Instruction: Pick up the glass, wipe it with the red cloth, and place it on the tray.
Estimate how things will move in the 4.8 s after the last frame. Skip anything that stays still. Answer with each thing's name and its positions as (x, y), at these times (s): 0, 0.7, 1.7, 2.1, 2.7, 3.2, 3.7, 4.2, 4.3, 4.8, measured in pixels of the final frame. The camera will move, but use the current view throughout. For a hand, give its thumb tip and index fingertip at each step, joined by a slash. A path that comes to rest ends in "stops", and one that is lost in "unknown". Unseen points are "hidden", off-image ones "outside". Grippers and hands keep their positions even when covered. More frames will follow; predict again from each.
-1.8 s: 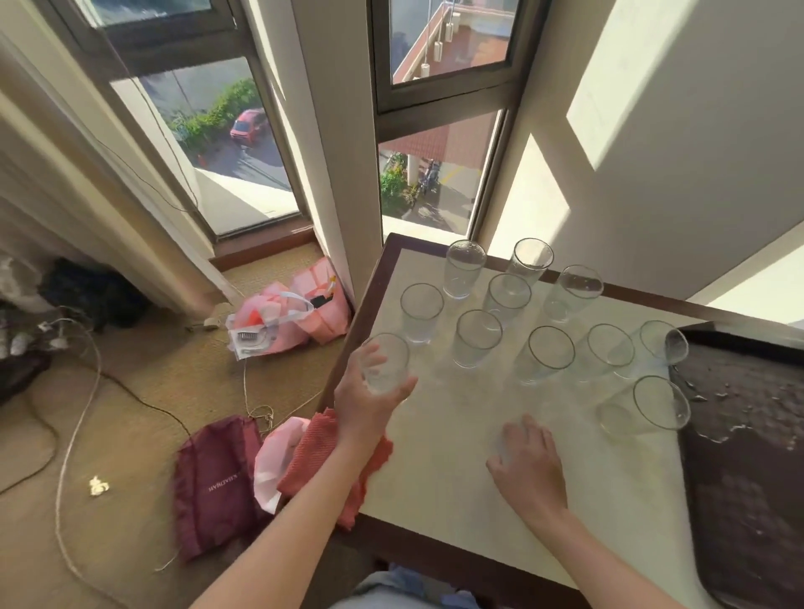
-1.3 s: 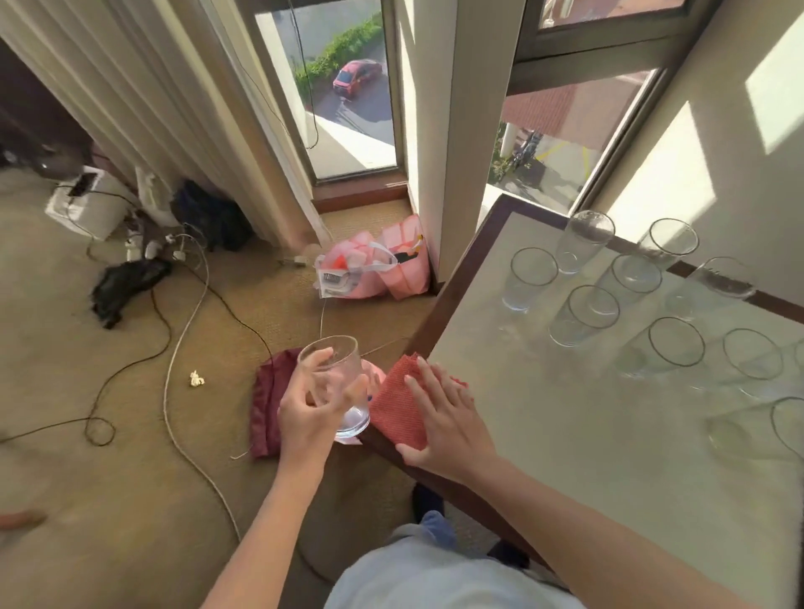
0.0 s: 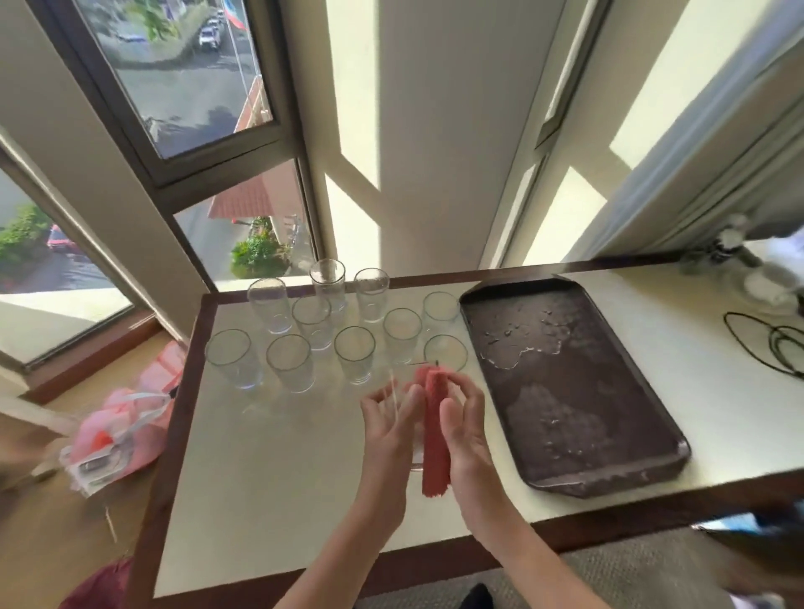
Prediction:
clear drinking glass: (410, 421) (444, 422) (423, 418) (431, 435) (433, 449) (439, 455) (440, 464) (445, 440) (442, 436) (422, 444)
red cloth: (435, 429) (458, 401) (450, 415) (455, 414) (457, 435) (459, 443) (462, 470) (459, 469) (459, 463) (452, 434)
left hand: (429, 392)/(408, 387) (456, 381)/(450, 371) (433, 377)/(423, 366) (442, 386)/(435, 372) (421, 392)/(421, 378) (422, 395)/(457, 413) (466, 442)/(423, 400) (482, 450)/(431, 394) (483, 444)/(428, 391) (465, 475)/(434, 397)
right hand: (435, 401)/(432, 373) (470, 370)/(459, 342) (442, 409)/(465, 353) (451, 404)/(456, 358) (458, 432)/(464, 371) (463, 440)/(446, 390) (479, 429)/(451, 430) (474, 420)/(435, 431) (473, 416)/(436, 425) (455, 408)/(429, 396)

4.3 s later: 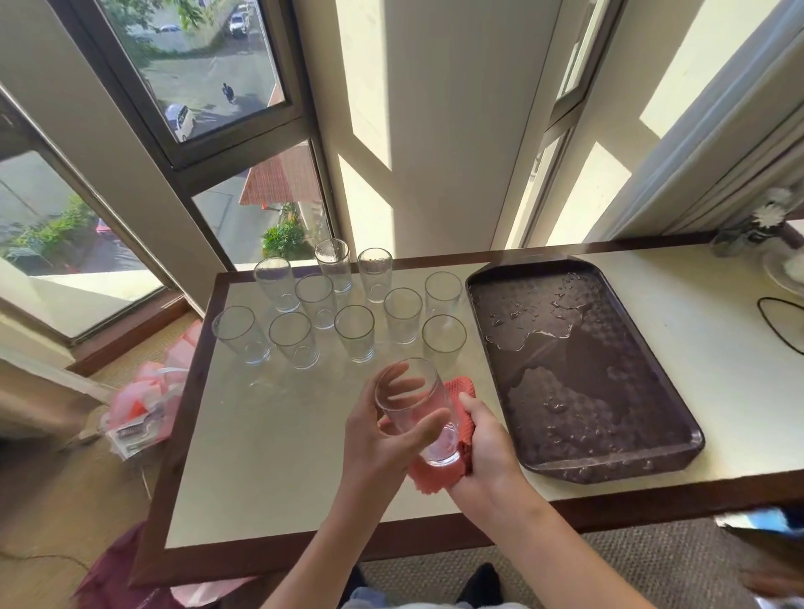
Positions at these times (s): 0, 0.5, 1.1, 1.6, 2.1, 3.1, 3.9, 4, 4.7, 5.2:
clear drinking glass: (420, 411) (404, 419) (405, 441) (378, 462) (346, 449) (533, 369) (495, 281) stops
tall clear drinking glass: (443, 344) (443, 344) (443, 344) (443, 344) (443, 344) (443, 344) (443, 344) (443, 344) (425, 348) (297, 442)
red cloth: (446, 439) (436, 411) (419, 439) (424, 459) (420, 430) (440, 447) (440, 447) (440, 447) (440, 447) (425, 435)
left hand: (456, 419)/(411, 367) (444, 450)/(419, 374) (438, 485)/(416, 387) (419, 485)/(401, 406) (373, 452)/(355, 410) (427, 404)/(402, 382) (425, 407)/(396, 387) (441, 395)/(404, 371) (454, 359)/(418, 337) (323, 443)/(296, 413)
right hand: (459, 394)/(422, 402) (435, 383)/(411, 371) (411, 401)/(396, 378) (409, 399)/(399, 422) (409, 446)/(414, 416) (539, 356)/(545, 354) (488, 282)/(491, 260) (486, 282)/(492, 257) (499, 396)/(499, 380) (412, 477)/(428, 422)

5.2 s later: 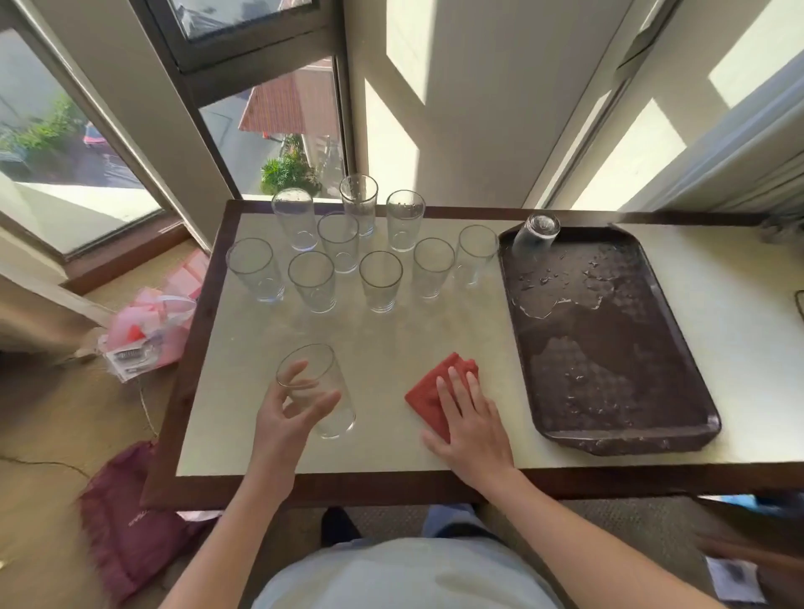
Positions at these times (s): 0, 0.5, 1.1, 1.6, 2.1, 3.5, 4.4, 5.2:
tall clear drinking glass: (319, 390) (336, 407) (439, 389) (449, 386) (452, 384) (447, 395) (444, 395) (421, 389)
red cloth: (441, 393) (449, 396) (467, 361) (476, 375) (473, 364) (469, 355) (471, 363) (447, 379)
left hand: (349, 395)/(316, 360) (349, 404)/(319, 366) (449, 344)/(457, 337) (469, 335)/(439, 320) (458, 334)/(427, 309) (448, 328)/(440, 327) (445, 336)/(435, 337) (422, 314)/(433, 331)
right hand: (426, 433)/(446, 381) (452, 397)/(448, 384) (469, 349)/(471, 303) (471, 352)/(492, 302) (483, 343)/(472, 301) (476, 336)/(448, 306) (474, 331)/(446, 321) (446, 369)/(459, 313)

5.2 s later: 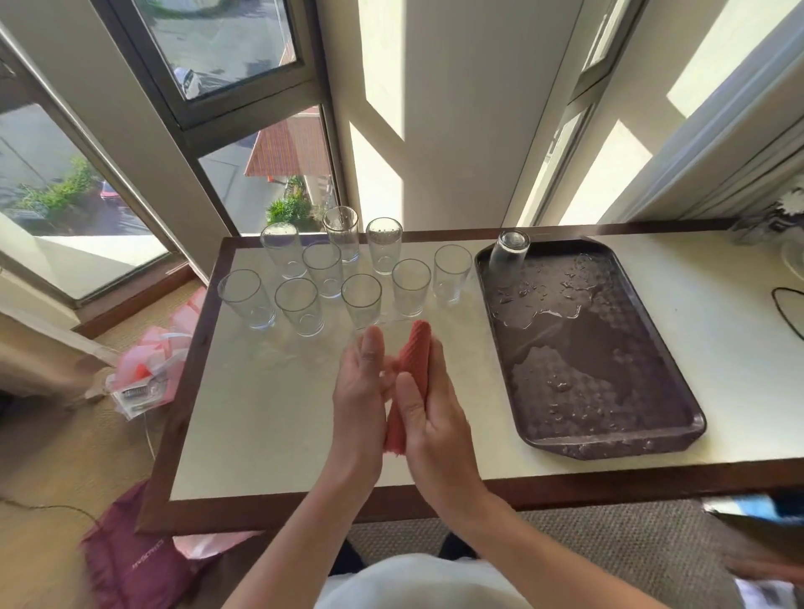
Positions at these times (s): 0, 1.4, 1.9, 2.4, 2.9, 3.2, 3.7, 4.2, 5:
tall clear drinking glass: (387, 396) (373, 364) (397, 406) (407, 442) (363, 464) (329, 465) (384, 431) (497, 367) (559, 256)
red cloth: (407, 383) (406, 406) (410, 390) (409, 416) (418, 391) (432, 406) (440, 414) stops
left hand: (379, 324)/(400, 343) (424, 375)/(366, 308) (422, 451)/(406, 375) (439, 486)/(416, 423) (404, 456)/(382, 408) (361, 443)/(335, 406) (389, 418)/(368, 392) (488, 345)/(455, 344) (454, 288)/(457, 248)
right hand: (402, 373)/(416, 322) (421, 351)/(379, 359) (403, 344)/(379, 334) (388, 356)/(376, 391) (409, 375)/(415, 389) (404, 427)/(416, 394) (409, 429)/(410, 422) (514, 372)/(515, 357) (548, 256)/(562, 239)

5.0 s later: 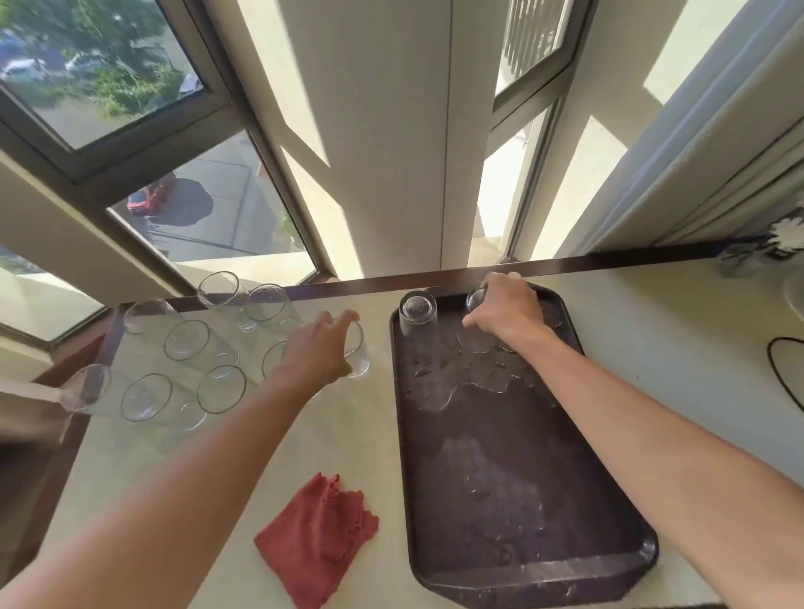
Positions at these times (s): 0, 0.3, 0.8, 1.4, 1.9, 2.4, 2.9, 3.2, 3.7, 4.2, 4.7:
clear drinking glass: (350, 348) (348, 350) (304, 361) outside outside outside outside outside outside outside outside
red cloth: (315, 537) (315, 537) (315, 537) (317, 526) (295, 568) (144, 600) (151, 607) outside outside outside outside
left hand: (346, 368)/(354, 315) (349, 365)/(348, 317) (325, 388)/(291, 326) outside/(13, 538) outside/(57, 553) outside/(159, 547) (82, 598)/(144, 524) outside/(133, 529) outside/(119, 522) outside/(93, 558) outside/(121, 542)
right hand: (461, 323)/(482, 296) (461, 315)/(483, 289) (432, 401)/(440, 391) (252, 573)/(312, 498) (293, 558)/(287, 545) outside/(144, 542) outside/(139, 535) outside/(117, 551) outside/(125, 571) outside/(130, 577) outside/(144, 589)

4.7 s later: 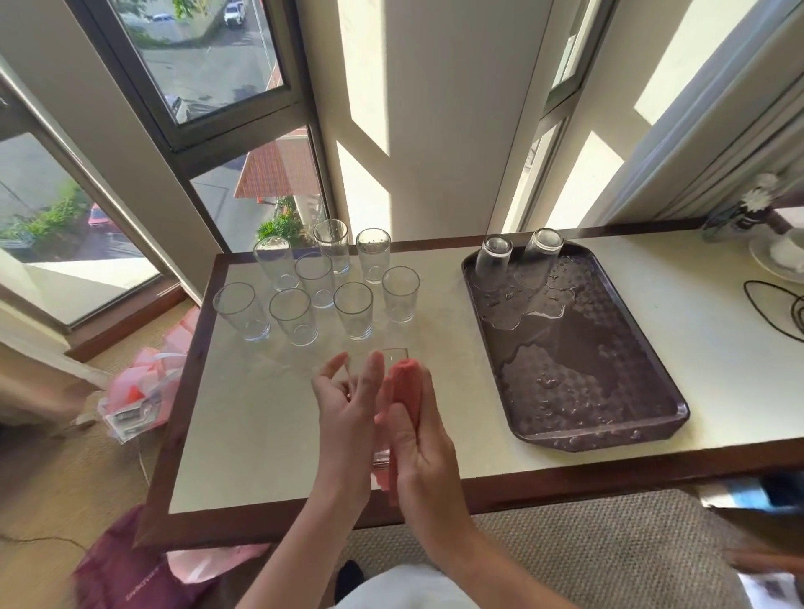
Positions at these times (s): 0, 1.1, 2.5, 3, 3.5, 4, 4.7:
clear drinking glass: (382, 412) (384, 424) (387, 415) (380, 442) (347, 459) (351, 459) (564, 335)
red cloth: (402, 414) (403, 383) (442, 405) (390, 431) (412, 413) (426, 444) (426, 444)
left hand: (386, 353)/(357, 349) (398, 365)/(377, 356) (425, 444)/(399, 369) (403, 465)/(390, 422) (385, 475)/(365, 412) (368, 443)/(342, 412) (465, 354)/(449, 334)
right hand: (395, 401)/(404, 356) (412, 365)/(380, 365) (452, 377)/(414, 380) (387, 424)/(389, 372) (410, 405)/(410, 406) (421, 435)/(420, 422) (570, 331)/(583, 330)

